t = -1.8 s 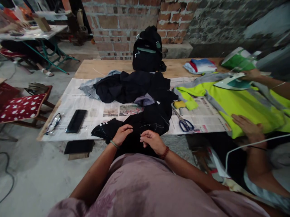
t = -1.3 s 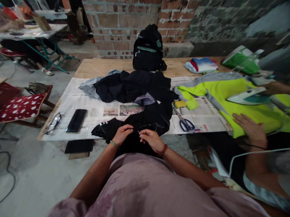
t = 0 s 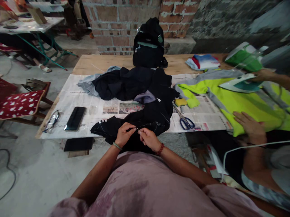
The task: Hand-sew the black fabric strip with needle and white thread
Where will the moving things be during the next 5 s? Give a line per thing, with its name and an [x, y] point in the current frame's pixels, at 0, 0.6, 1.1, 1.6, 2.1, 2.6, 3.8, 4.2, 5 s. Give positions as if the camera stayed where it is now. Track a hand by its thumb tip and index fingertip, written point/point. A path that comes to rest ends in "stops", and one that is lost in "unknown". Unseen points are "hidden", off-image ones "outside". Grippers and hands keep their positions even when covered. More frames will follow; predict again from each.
needle with white thread: [138, 129] [138, 131] [138, 130] [139, 131] [139, 130] [139, 131] [137, 130] [135, 123] [134, 123]
right hand: [140, 132]/[138, 134] [140, 132]/[138, 134] [139, 131]/[138, 134] [140, 131]/[140, 135] [140, 132]/[141, 136] [140, 132]/[140, 136] [138, 131]/[138, 133] [146, 118]/[144, 117] [133, 120]/[134, 121]

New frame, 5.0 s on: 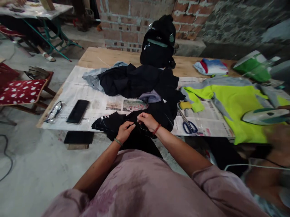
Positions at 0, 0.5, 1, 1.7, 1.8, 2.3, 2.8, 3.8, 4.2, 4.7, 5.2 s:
needle with white thread: [137, 121] [137, 121] [138, 121] [138, 121] [138, 121] [140, 118] [141, 119] [141, 119] [141, 119] [142, 118] [143, 115]
left hand: [135, 125]/[135, 125] [135, 126]/[135, 125] [135, 125]/[135, 124] [135, 124]/[137, 124] [135, 125]/[137, 124] [134, 124]/[137, 122] [138, 123]/[140, 124] [138, 127]/[138, 121] [135, 123]/[137, 122] [137, 124]/[139, 125] [136, 131]/[136, 119]
right hand: [137, 118]/[138, 119] [136, 117]/[139, 117] [138, 117]/[140, 117] [138, 117]/[140, 117] [138, 117]/[140, 117] [141, 115]/[143, 115] [140, 116]/[142, 116] [141, 115]/[143, 115] [142, 116]/[143, 116] [142, 113]/[144, 114] [142, 110]/[144, 110]

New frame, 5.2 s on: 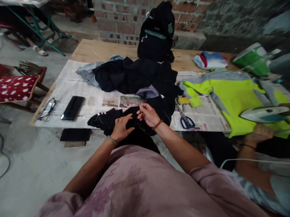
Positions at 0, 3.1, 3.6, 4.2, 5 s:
needle with white thread: [140, 112] hidden [145, 124] [155, 120] [154, 118]
left hand: [133, 127]/[133, 116] [131, 121]/[133, 119] [131, 122]/[132, 121] [133, 125]/[132, 122] [104, 121]/[103, 120]

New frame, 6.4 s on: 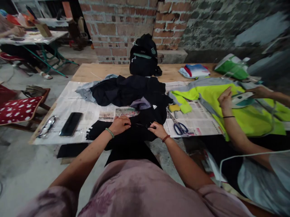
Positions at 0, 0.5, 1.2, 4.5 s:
left hand: [129, 126]/[130, 126] [131, 126]/[131, 126] [127, 129]/[129, 126] [126, 134]/[128, 134]

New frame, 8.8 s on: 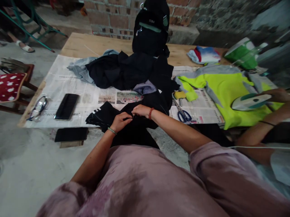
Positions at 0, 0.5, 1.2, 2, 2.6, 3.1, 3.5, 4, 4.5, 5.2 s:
left hand: [132, 119]/[133, 119] [131, 119]/[133, 119] [130, 119]/[132, 119] [129, 119]/[130, 120] [129, 119]/[130, 119] [131, 119]/[131, 119] [129, 125]/[132, 123] [123, 127]/[125, 125] [132, 124]/[133, 123] [131, 122]/[129, 124]
right hand: [132, 113]/[134, 115] [132, 112]/[134, 115] [133, 112]/[135, 115] [133, 111]/[135, 115] [133, 112]/[135, 115] [138, 110]/[137, 114] stops

